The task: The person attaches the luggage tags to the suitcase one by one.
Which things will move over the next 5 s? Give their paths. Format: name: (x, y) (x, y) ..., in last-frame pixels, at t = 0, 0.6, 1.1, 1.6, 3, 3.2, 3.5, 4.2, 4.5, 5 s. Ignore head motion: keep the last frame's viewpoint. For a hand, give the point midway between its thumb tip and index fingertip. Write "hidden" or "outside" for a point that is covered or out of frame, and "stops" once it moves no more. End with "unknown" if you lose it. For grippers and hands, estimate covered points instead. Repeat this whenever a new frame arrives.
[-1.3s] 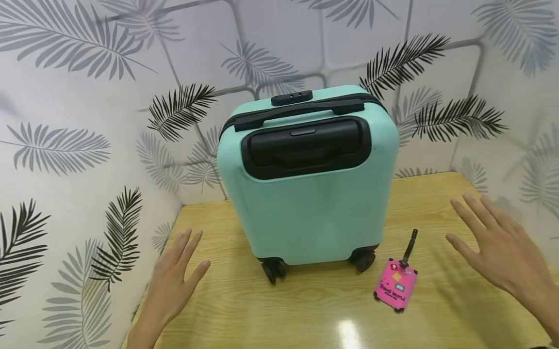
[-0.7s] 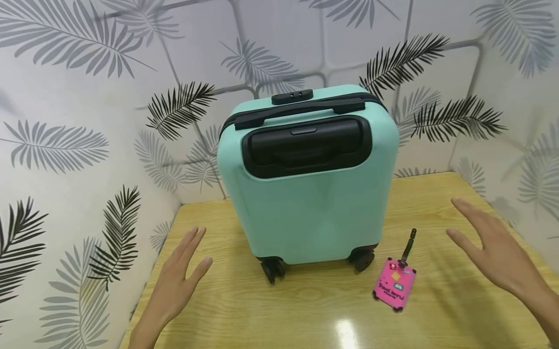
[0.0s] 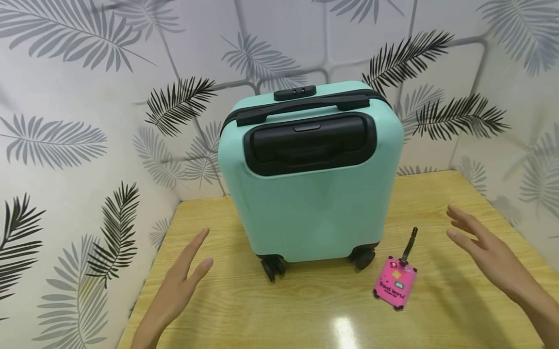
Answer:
left hand: (217, 237) (221, 239) (224, 240) (229, 243) (254, 255) (254, 255) (254, 255) (257, 254) (264, 251) (271, 248)
right hand: (438, 212) (427, 223) (420, 229) (414, 236) (392, 255) (391, 255) (391, 256) (391, 256) (393, 253) (396, 249)

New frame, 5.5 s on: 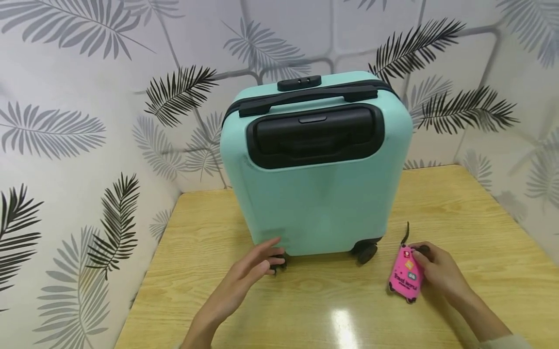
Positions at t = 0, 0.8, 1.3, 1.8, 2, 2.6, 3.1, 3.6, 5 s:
pink luggage tag with black strap: (406, 272) (406, 265) (405, 261) (404, 259) (401, 258) (403, 259) (402, 262) (400, 265) (376, 268)
left hand: (277, 244) (285, 239) (289, 236) (295, 232) (299, 231) (307, 231) (312, 227) (319, 224) (338, 209)
right hand: (402, 243) (405, 235) (402, 229) (402, 228) (403, 228) (405, 225) (407, 225) (403, 225) (373, 218)

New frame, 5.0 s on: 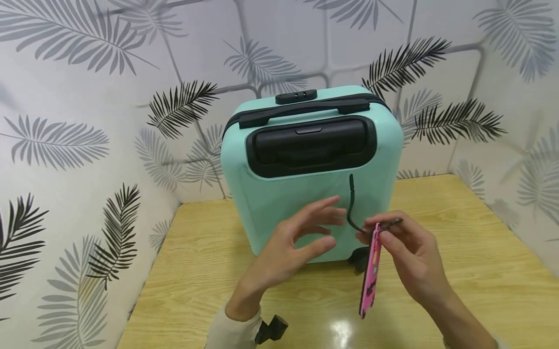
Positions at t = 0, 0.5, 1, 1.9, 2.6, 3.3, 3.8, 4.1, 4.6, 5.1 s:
pink luggage tag with black strap: (371, 271) (370, 273) (361, 271) (355, 260) (351, 249) (350, 214) (343, 185) (340, 172) (339, 157) (333, 147)
left hand: (334, 215) (335, 206) (330, 209) (318, 198) (313, 189) (315, 156) (312, 142) (309, 138) (307, 134) (304, 127)
right hand: (368, 223) (364, 223) (355, 222) (349, 210) (347, 199) (350, 166) (349, 141) (346, 129) (341, 117) (334, 109)

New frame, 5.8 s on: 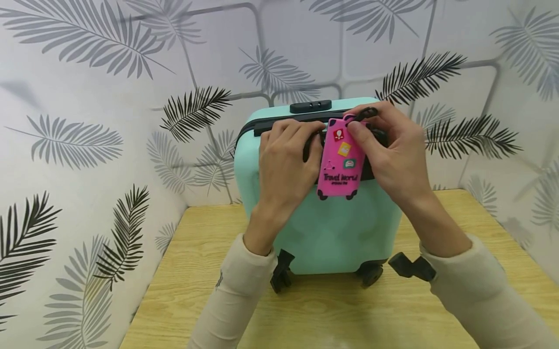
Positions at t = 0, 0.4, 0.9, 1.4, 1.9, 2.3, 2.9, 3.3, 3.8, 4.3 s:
pink luggage tag with black strap: (341, 158) (342, 158) (340, 159) (339, 159) (340, 160) (338, 161) (334, 163) (333, 164) (332, 165) (325, 166)
left hand: (319, 134) (319, 133) (305, 123) (304, 118) (309, 122) (317, 121) (321, 116) (320, 114) (314, 110) (313, 107)
right hand: (345, 123) (341, 125) (342, 126) (341, 127) (342, 127) (340, 129) (335, 134) (335, 135) (330, 133) (322, 136)

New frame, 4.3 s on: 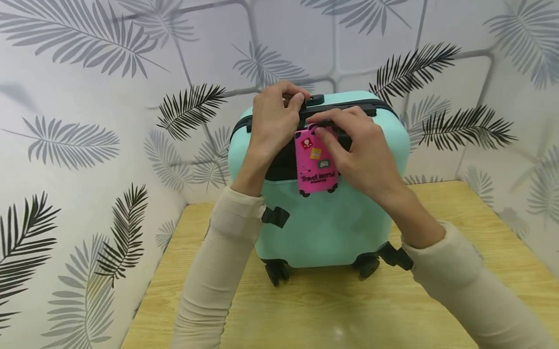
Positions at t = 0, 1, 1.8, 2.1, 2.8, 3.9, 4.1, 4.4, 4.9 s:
pink luggage tag with black strap: (317, 161) (314, 163) (316, 159) (316, 156) (318, 152) stops
right hand: (312, 131) (310, 127) (311, 125) (310, 123) (310, 117) (311, 110) stops

